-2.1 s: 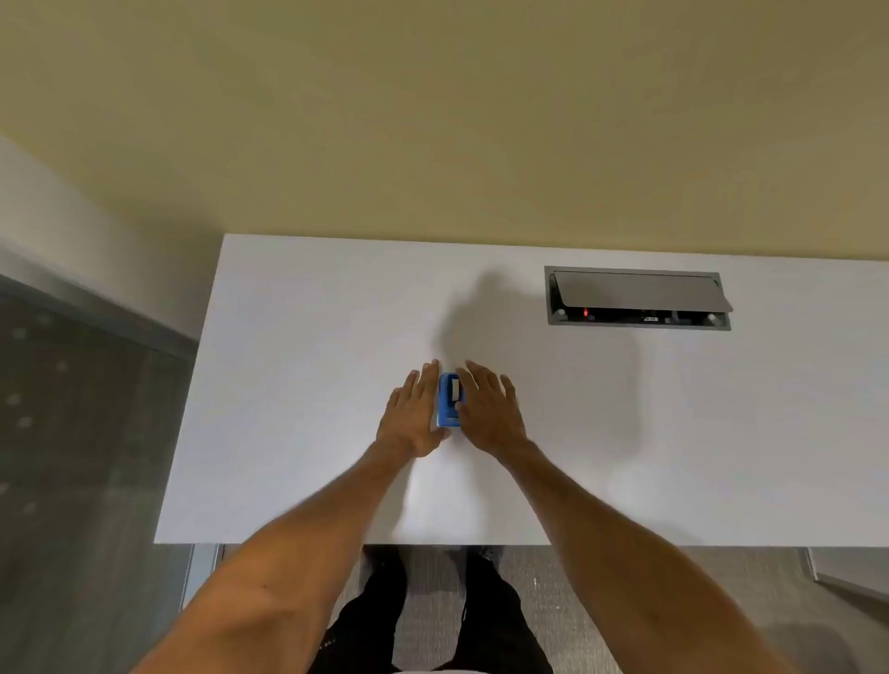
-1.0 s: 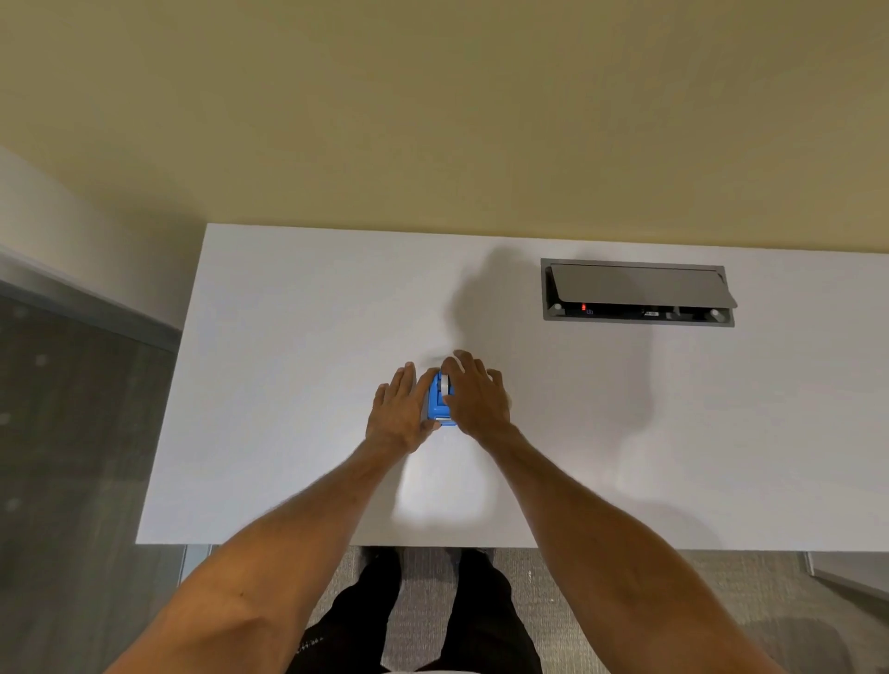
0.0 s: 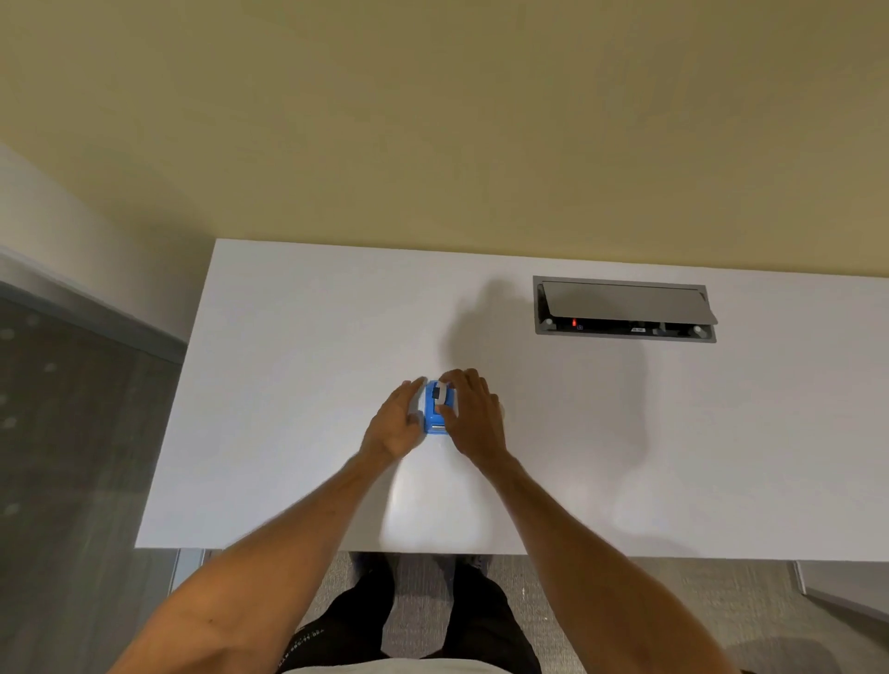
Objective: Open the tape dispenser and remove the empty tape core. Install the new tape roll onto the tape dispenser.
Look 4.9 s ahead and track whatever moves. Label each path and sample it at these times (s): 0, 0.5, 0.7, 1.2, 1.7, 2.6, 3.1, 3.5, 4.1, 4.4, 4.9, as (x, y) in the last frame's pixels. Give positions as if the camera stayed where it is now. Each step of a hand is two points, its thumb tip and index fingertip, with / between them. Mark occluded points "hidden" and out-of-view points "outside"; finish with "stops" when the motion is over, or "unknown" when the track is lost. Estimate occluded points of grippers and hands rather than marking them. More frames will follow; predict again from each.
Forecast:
empty white tape core: (442, 393) (434, 413) (434, 423) (430, 425) (428, 419) (402, 406) (375, 401) stops
black dispenser spindle: (436, 393) (430, 413) (432, 423) (428, 426) (427, 420) (421, 411) (420, 406) (425, 407) (425, 407) (431, 402) (448, 408)
left hand: (415, 412)/(418, 378) (419, 411)/(432, 413) (426, 421)/(431, 421) (423, 426)/(438, 420) (427, 417)/(438, 411) (419, 413)/(428, 412) (379, 413)/(373, 392) (373, 416)/(368, 392) (380, 414)/(371, 382) (409, 408)/(428, 382) (435, 416)/(441, 407)
right hand: (444, 401)/(447, 381) (435, 426)/(438, 403) (434, 433)/(438, 414) (437, 435)/(437, 415) (436, 429)/(435, 408) (423, 417)/(424, 410) (420, 410)/(428, 402) (426, 411)/(430, 403) (427, 409)/(430, 401) (438, 403)/(438, 396) (455, 413)/(457, 401)

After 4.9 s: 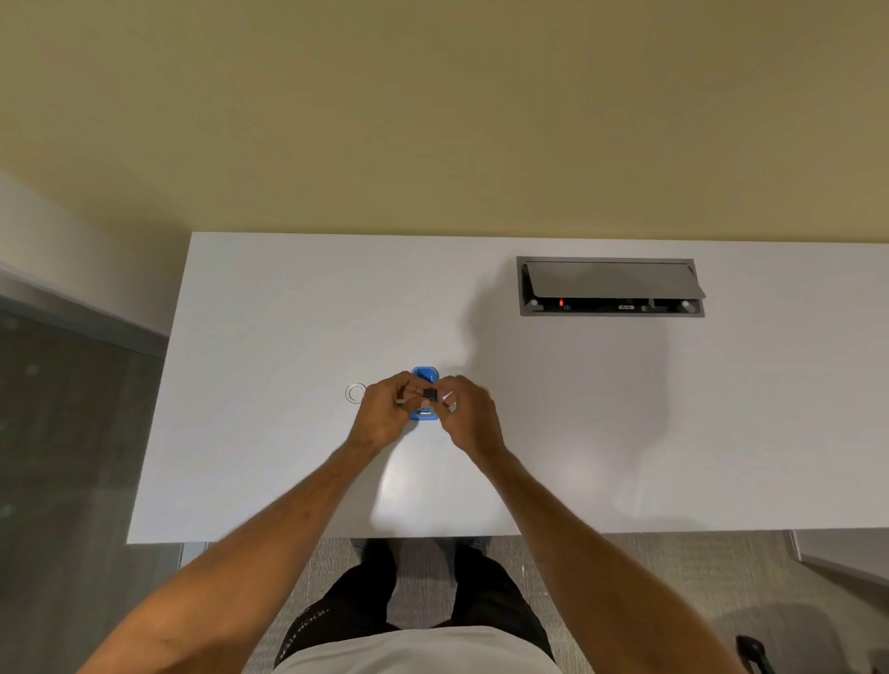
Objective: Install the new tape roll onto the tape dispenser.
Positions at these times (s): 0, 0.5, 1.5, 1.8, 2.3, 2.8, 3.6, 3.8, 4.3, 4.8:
black dispenser spindle: (431, 395) (427, 389) (437, 394) (439, 396) (447, 403) (446, 409) (445, 405) (441, 402) (421, 394) (423, 386)
clear tape roll: (477, 397) (477, 397) (467, 403) (461, 402) (455, 406) (451, 409) (451, 405) (448, 400) (429, 392) (429, 384)
left hand: (417, 404)/(422, 394) (415, 395)/(417, 390) (425, 394)/(433, 391) (425, 398)/(435, 389) (434, 407)/(443, 394) (433, 413)/(440, 399) (438, 408)/(440, 394) (434, 405)/(435, 390) (406, 405)/(422, 389) (420, 417)/(416, 391)
right hand: (437, 400)/(439, 387) (472, 410)/(480, 374) (463, 415)/(476, 395) (464, 426)/(467, 392) (456, 427)/(459, 399) (447, 426)/(451, 399) (448, 418)/(446, 408) (442, 414)/(446, 389) (431, 405)/(432, 385) (432, 392)/(432, 376)

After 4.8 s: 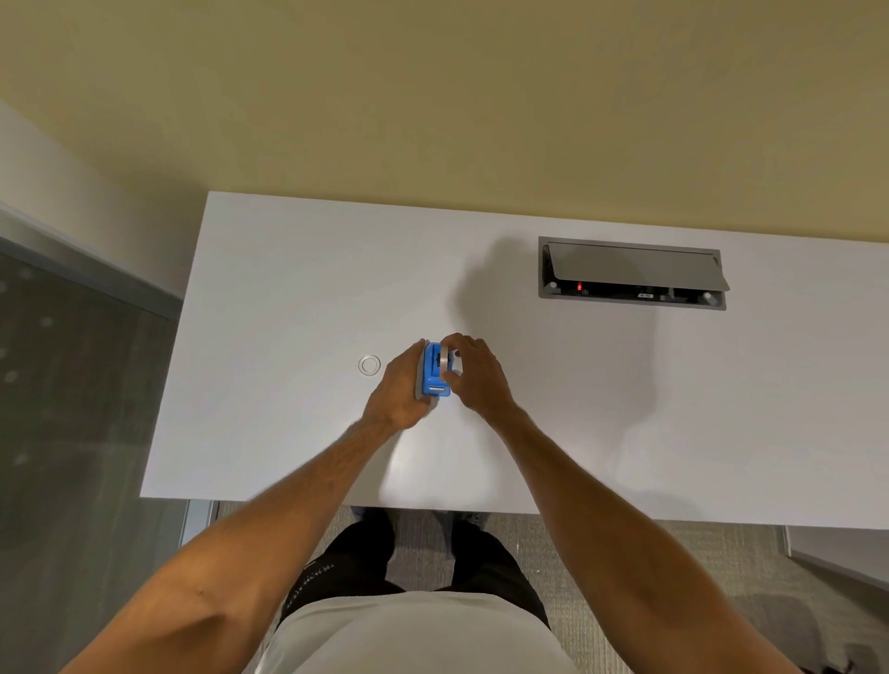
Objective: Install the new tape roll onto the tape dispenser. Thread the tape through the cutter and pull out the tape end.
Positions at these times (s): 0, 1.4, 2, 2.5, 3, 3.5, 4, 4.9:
left hand: (435, 392)/(432, 366) (432, 386)/(433, 345) (434, 378)/(437, 352) (431, 373)/(435, 345) (436, 372)/(438, 347) (436, 369)/(438, 348) (442, 364)/(436, 344) (434, 370)/(437, 345)
right hand: (448, 368)/(449, 351) (440, 361)/(446, 340) (440, 366)/(442, 341) (441, 364)/(446, 341) (446, 353)/(446, 342) (439, 347)/(445, 347) (442, 347)/(447, 344) (438, 353)/(449, 345)

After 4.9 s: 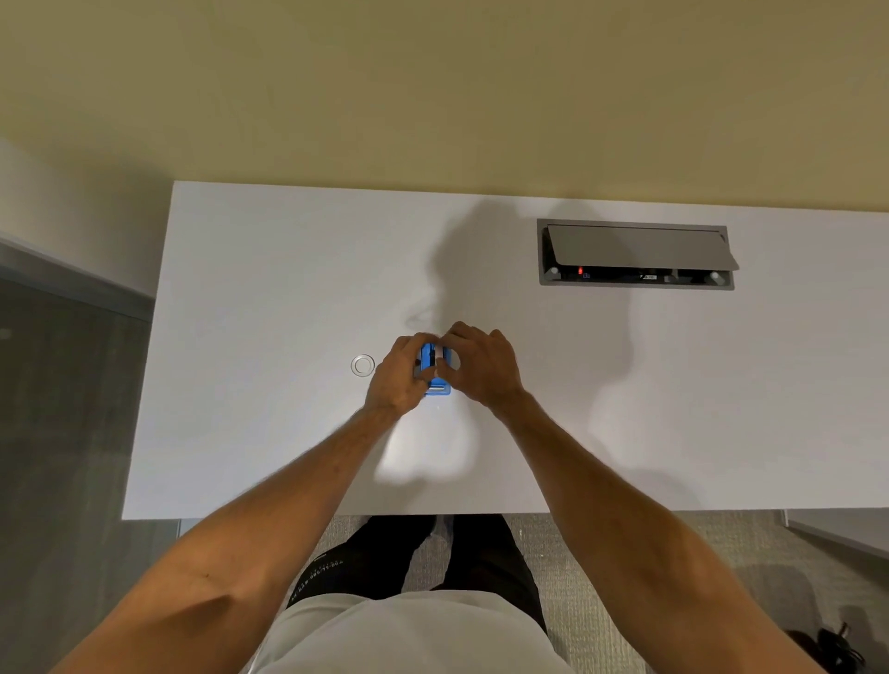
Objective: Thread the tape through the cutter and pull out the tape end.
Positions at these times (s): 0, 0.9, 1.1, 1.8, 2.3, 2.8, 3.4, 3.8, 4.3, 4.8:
right hand: (437, 352)/(448, 342) (447, 344)/(449, 340) (442, 352)/(448, 339) (445, 345)/(454, 349) (445, 341)/(455, 349) (435, 354)/(453, 351) (439, 354)/(453, 354) (436, 350)/(453, 354) (437, 349)/(455, 358) (439, 353)/(449, 346)

